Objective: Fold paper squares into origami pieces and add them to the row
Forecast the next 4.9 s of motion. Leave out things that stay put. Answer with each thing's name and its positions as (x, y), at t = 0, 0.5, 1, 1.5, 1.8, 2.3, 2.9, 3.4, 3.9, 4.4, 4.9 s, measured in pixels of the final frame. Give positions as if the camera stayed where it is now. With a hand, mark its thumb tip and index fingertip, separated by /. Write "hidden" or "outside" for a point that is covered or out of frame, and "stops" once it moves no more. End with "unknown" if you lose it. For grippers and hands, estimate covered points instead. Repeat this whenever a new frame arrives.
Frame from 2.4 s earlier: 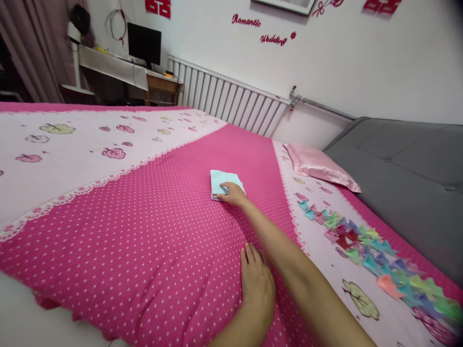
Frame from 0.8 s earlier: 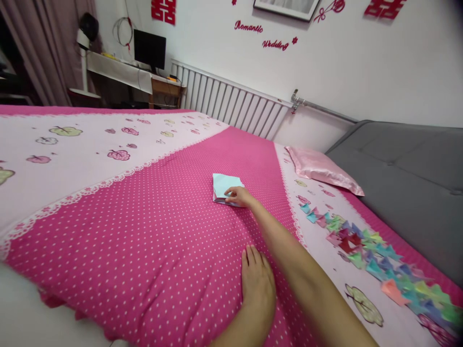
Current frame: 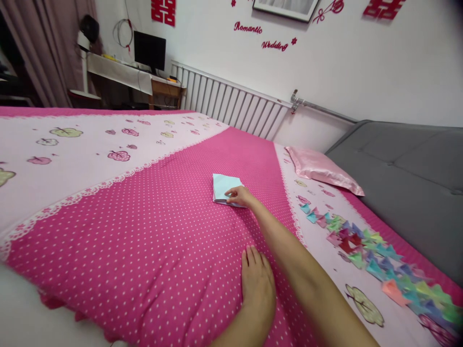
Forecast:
light blue paper square: (227, 185) (228, 185) (271, 208) (292, 265) (297, 257) (282, 259) (285, 259) (293, 272) (279, 281) (275, 282) (287, 267)
left hand: (265, 279)/(264, 256) (266, 277)/(264, 255) (254, 258)/(257, 245) (265, 238)/(260, 228) (284, 266)/(287, 244) (285, 270)/(270, 240) (257, 238)/(250, 224) (292, 261)/(285, 240) (288, 281)/(271, 253) (264, 257)/(247, 235) (289, 269)/(282, 242)
right hand: (227, 202)/(225, 195) (230, 195)/(228, 197) (281, 216)/(277, 216) (297, 282)/(294, 271) (279, 254)/(277, 226) (280, 256)/(278, 238) (299, 252)/(300, 236) (297, 267)/(296, 240) (288, 278)/(288, 246) (289, 278)/(288, 246) (294, 265)/(296, 242)

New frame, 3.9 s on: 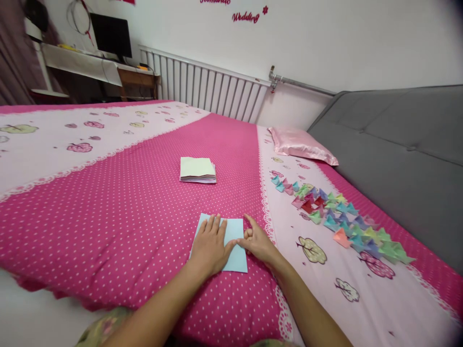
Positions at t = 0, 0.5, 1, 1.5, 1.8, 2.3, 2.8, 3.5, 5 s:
light blue paper square: (226, 241) (224, 243) (232, 228) (226, 225) stops
left hand: (236, 241)/(227, 221) (217, 225)/(206, 209) (233, 229)/(231, 209) (229, 234)/(223, 217) (227, 236)/(224, 217) (210, 220)/(202, 208) (199, 204)/(202, 200) (201, 202)/(202, 197) (214, 220)/(205, 206)
right hand: (238, 239)/(245, 214) (238, 239)/(245, 214) (242, 227)/(251, 209) (227, 238)/(225, 214) (228, 237)/(229, 218) (245, 220)/(255, 208) (243, 226)/(239, 217) (249, 236)/(235, 234) (239, 224)/(241, 211)

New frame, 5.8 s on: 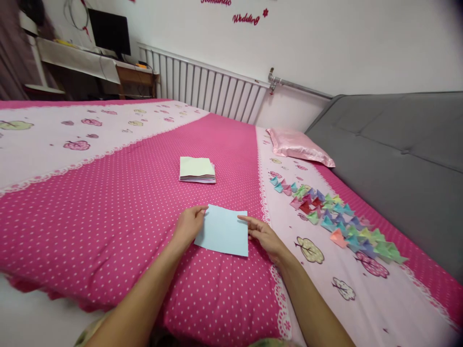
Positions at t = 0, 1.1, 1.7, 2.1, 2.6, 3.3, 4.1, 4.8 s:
light blue paper square: (224, 231) (240, 214) (234, 214) (227, 209) (246, 214) (236, 223) (236, 207) (238, 210)
left hand: (204, 211)/(208, 208) (224, 219)/(219, 186) (218, 211)/(222, 204) (217, 211)/(220, 202) (224, 217)/(210, 191) (229, 229)/(233, 214) (227, 217)/(226, 214) (225, 213)/(209, 193)
right hand: (247, 232)/(238, 216) (251, 227)/(253, 217) (249, 226)/(251, 208) (244, 227)/(248, 202) (252, 223)/(255, 212) (246, 234)/(249, 218) (250, 223)/(247, 226) (248, 220)/(261, 204)

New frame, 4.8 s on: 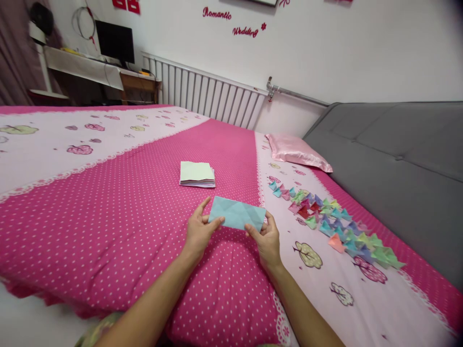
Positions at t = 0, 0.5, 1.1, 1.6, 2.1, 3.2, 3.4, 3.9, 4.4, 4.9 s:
light blue paper square: (237, 214) (227, 216) (225, 221) (225, 222) (237, 210) (235, 229) (235, 228) (235, 226) (233, 234) (235, 236)
left hand: (225, 217)/(210, 198) (233, 221)/(231, 218) (220, 212)/(224, 215) (203, 201)/(208, 200) (234, 225)/(226, 217) (231, 230)/(225, 233) (232, 228)/(228, 229) (231, 225)/(230, 224) stops
right hand: (248, 224)/(260, 209) (239, 229)/(238, 223) (233, 237)/(229, 244) (233, 237)/(231, 246) (242, 226)/(237, 228) (241, 230)/(239, 221) (241, 229)/(241, 220) (241, 229)/(242, 221) (243, 229)/(241, 224) (244, 228)/(245, 230)

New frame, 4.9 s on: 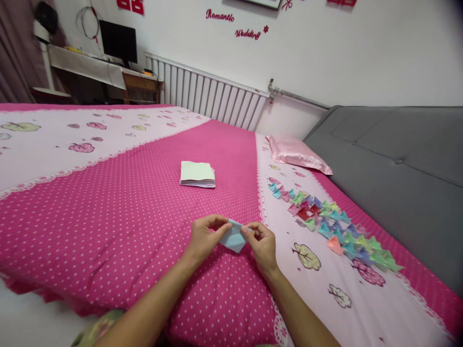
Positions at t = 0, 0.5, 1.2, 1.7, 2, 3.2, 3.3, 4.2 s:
light blue paper square: (234, 236) (236, 233) (239, 234) (242, 243) (244, 245) (232, 245) (232, 245) (233, 239)
left hand: (231, 224)/(229, 223) (232, 226)/(230, 215) (234, 228)/(241, 228) (239, 236)/(242, 245) (239, 239)/(236, 250) (236, 226)/(233, 236) (235, 225)/(232, 235) (232, 221)/(233, 233)

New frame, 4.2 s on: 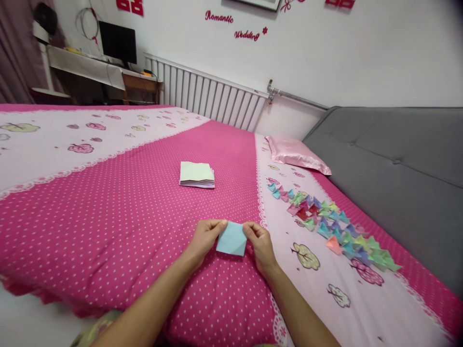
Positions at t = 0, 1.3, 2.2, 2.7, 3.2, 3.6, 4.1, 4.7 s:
light blue paper square: (232, 239) (233, 223) (234, 219) (236, 219) (241, 229) (241, 228) (239, 224) (238, 219)
left hand: (231, 221)/(233, 233) (230, 221)/(234, 230) (231, 222)/(235, 220) (232, 224)/(237, 221) (237, 231)/(242, 238) (235, 228)/(243, 233) (231, 222)/(240, 225) (232, 224)/(238, 224)
right hand: (244, 226)/(242, 230) (239, 231)/(248, 209) (247, 229)/(247, 216) (246, 232)/(247, 217) (244, 232)/(238, 219) (247, 237)/(231, 225) (246, 228)/(246, 223) (251, 223)/(250, 218)

